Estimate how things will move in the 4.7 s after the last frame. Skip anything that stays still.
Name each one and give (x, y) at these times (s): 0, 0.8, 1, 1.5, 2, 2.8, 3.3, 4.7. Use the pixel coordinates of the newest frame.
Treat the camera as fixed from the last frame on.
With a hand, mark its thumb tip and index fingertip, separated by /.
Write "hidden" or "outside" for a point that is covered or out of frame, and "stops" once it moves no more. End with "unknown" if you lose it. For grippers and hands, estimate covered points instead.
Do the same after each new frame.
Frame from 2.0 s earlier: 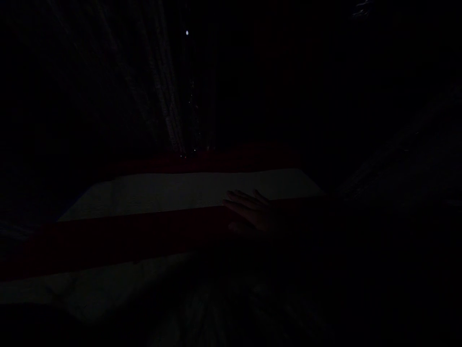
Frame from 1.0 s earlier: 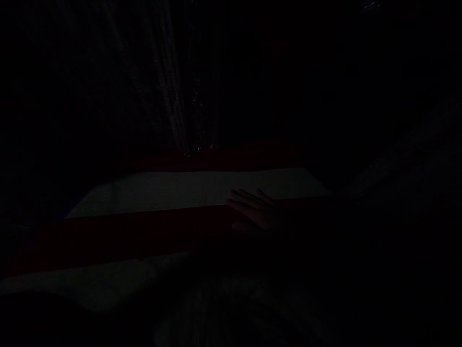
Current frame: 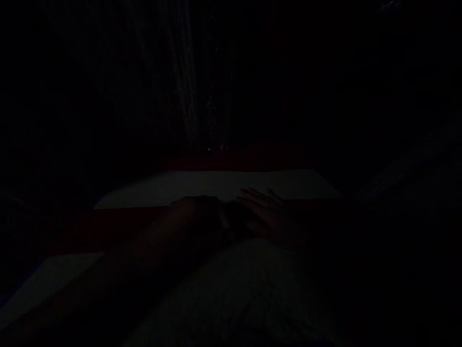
left hand: (232, 229)/(227, 230) (238, 231)/(237, 201) (235, 221)/(236, 193) (233, 226)/(232, 196) (214, 205)/(220, 196) (231, 230)/(234, 200) (237, 239)/(235, 200) (236, 240)/(233, 201)
right hand: (243, 223)/(236, 199) (244, 218)/(241, 189) (241, 221)/(239, 190) (238, 230)/(236, 199) stops

